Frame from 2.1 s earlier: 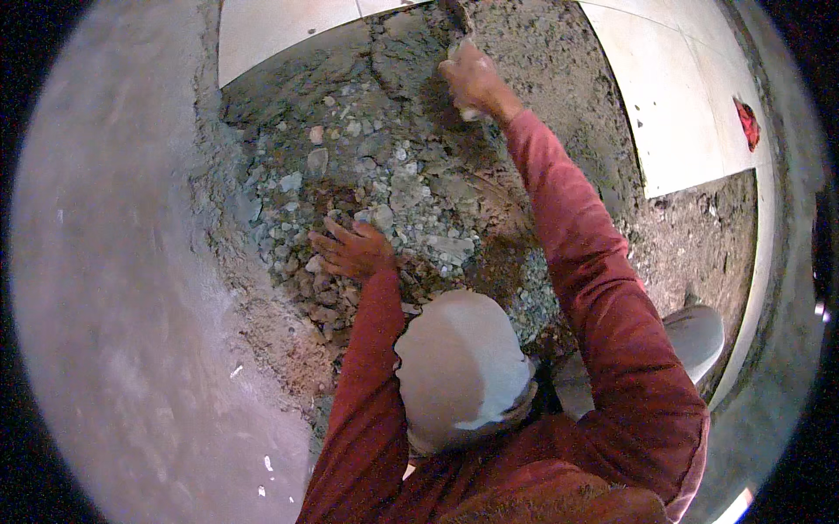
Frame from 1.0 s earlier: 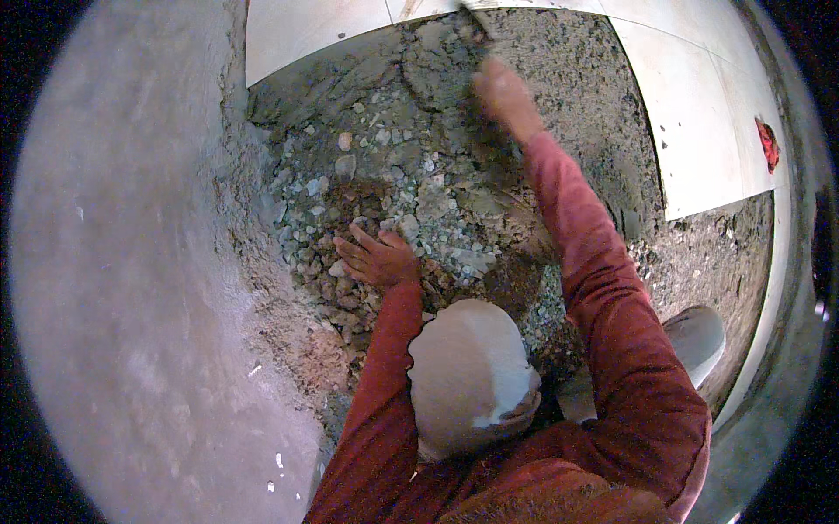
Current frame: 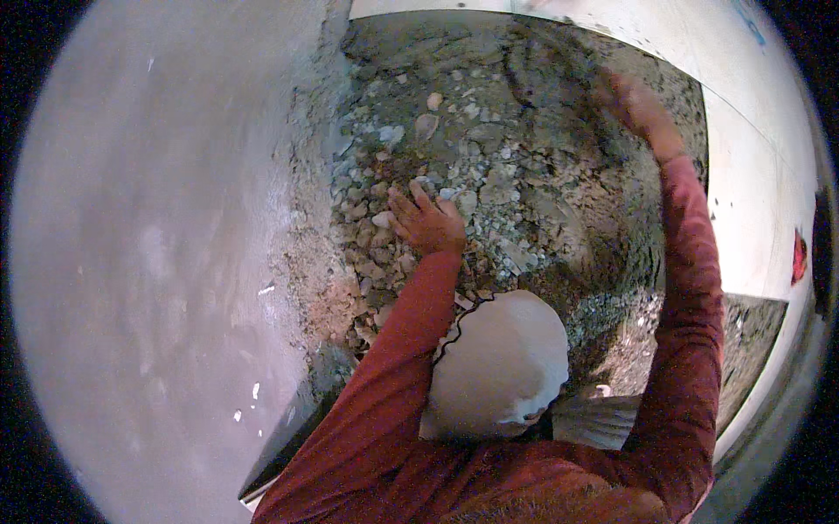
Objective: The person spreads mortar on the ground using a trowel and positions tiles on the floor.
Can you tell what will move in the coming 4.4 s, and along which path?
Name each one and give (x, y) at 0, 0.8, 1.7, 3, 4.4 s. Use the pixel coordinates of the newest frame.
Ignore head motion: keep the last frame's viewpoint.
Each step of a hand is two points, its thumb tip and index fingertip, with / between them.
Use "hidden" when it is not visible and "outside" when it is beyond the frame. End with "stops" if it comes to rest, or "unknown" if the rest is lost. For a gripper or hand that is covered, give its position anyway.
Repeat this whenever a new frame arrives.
metal trowel with pale wooden handle: (583, 76) hidden hidden (519, 26) (495, 44)
right hand: (600, 92)/(600, 71) (438, 14)/(439, 7) (455, 13)/(457, 6) (553, 29)/(540, 16) (533, 78)/(521, 46)

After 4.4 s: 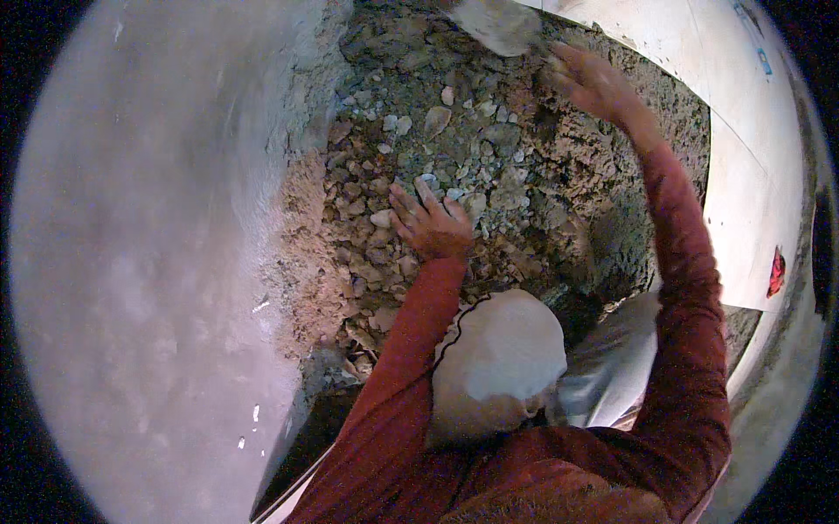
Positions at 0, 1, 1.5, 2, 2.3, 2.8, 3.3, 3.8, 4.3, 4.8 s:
metal trowel with pale wooden handle: (522, 37) (515, 51) (597, 92) (597, 215) (625, 175) (571, 268) (624, 295) (663, 310) (614, 195) (694, 197)
left hand: (448, 201)/(417, 180) (441, 192)/(416, 173) (439, 193)/(412, 173) (435, 189)/(410, 172) (432, 186)/(405, 170) (418, 176)/(395, 162) (421, 174)/(393, 159) (420, 176)/(394, 160) (421, 178)/(397, 162) (423, 182)/(398, 165)
right hand: (557, 79)/(549, 44) (501, 62)/(496, 71) (602, 123)/(598, 98) (639, 228)/(632, 184) (678, 212)/(663, 178) (584, 294)/(585, 278) (620, 330)/(625, 319) (655, 321)/(649, 321) (621, 235)/(624, 217) (683, 217)/(690, 217)

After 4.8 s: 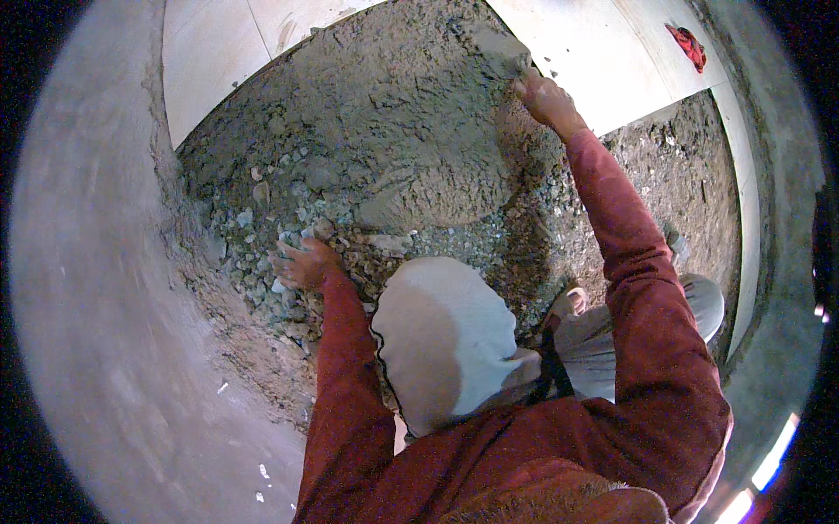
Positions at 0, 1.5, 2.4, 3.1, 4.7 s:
metal trowel with pale wooden handle: (511, 59) (523, 106) (540, 153) (567, 157) (474, 42)
right hand: (516, 83)/(527, 77) (523, 116)/(510, 123) (551, 170)/(559, 164) (590, 172)/(596, 178) (488, 54)/(486, 61)

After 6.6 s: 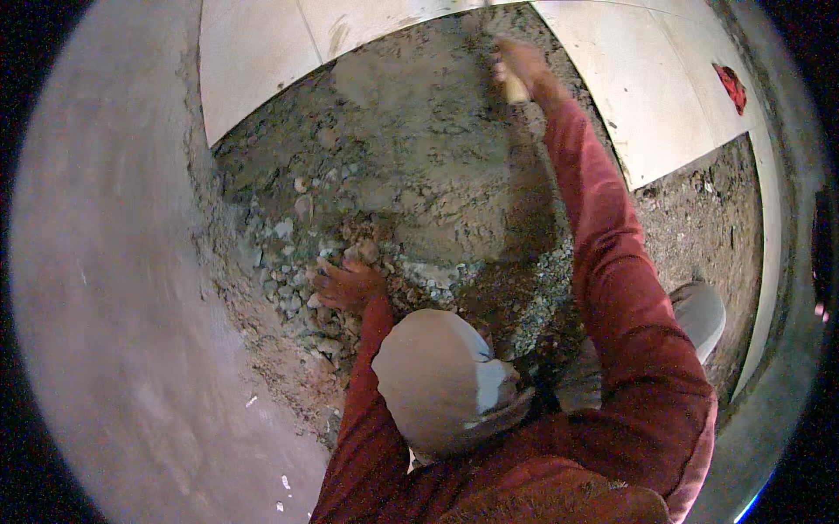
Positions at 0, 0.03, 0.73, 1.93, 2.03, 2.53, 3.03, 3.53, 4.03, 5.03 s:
metal trowel with pale wooden handle: (489, 33) (478, 31) (532, 77) (509, 173) (561, 194) (540, 249) (594, 89) (556, 3) (515, 22) (543, 38)
left hand: (341, 261)/(318, 262) (341, 261)/(317, 263) (336, 265)/(312, 262) (346, 255)/(320, 256) (345, 254)/(319, 254) (366, 258)/(345, 254) (346, 258)/(327, 261) (342, 265)/(316, 263) stops
right hand: (493, 41)/(490, 50) (489, 41)/(484, 50) (521, 84)/(516, 90) (535, 211)/(541, 196) (581, 229)/(587, 211) (554, 275)/(556, 250) (621, 145)/(619, 134) (556, 31)/(564, 20) (527, 30)/(520, 34) (546, 46)/(546, 58)

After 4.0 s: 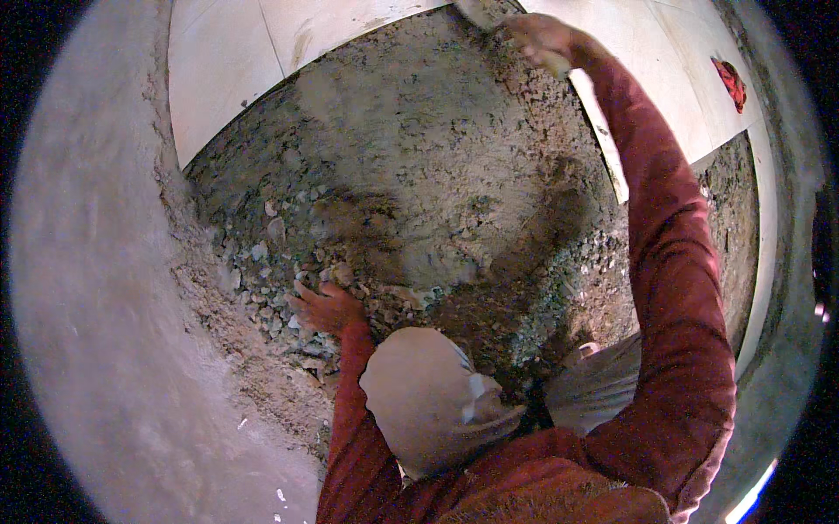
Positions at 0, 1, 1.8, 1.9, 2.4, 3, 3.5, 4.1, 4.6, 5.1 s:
metal trowel with pale wooden handle: (496, 17) (527, 35) (617, 182) (624, 213) (473, 274) (440, 268) (441, 214) (550, 270) (469, 269) (492, 35)
left hand: (319, 287)/(295, 285) (320, 283)/(295, 284) (317, 278)/(294, 278) (317, 279)/(295, 278) (319, 275)/(293, 277) (325, 275)/(297, 277) (330, 276)/(299, 278) (326, 274)/(298, 277) (328, 269)/(300, 274) (326, 280)/(299, 279)
right hand: (509, 27)/(501, 30) (530, 44)/(530, 57) (638, 205)/(636, 196) (652, 241)/(654, 242) (504, 309)/(512, 298) (511, 288)/(486, 262) (481, 251)/(486, 221) (589, 296)/(594, 275) (508, 299)/(507, 280) (514, 86)/(512, 55)

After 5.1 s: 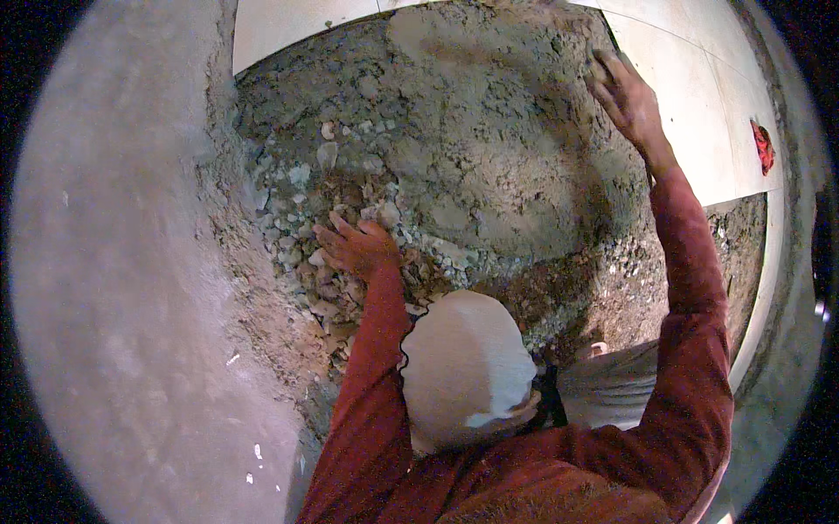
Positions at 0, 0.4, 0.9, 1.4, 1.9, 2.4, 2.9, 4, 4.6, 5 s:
metal trowel with pale wooden handle: (590, 37) (468, 8) (605, 44) (486, 32) (407, 38) (426, 39) (409, 6) (625, 34) (511, 56) (554, 68)
right hand: (598, 84)/(601, 59) (496, 45)/(502, 26) (609, 54)/(602, 63) (488, 49)/(487, 53) (416, 69)/(415, 47) (451, 41)/(451, 28) outside (616, 61)/(628, 69) (532, 88)/(525, 68) (561, 82)/(552, 95)

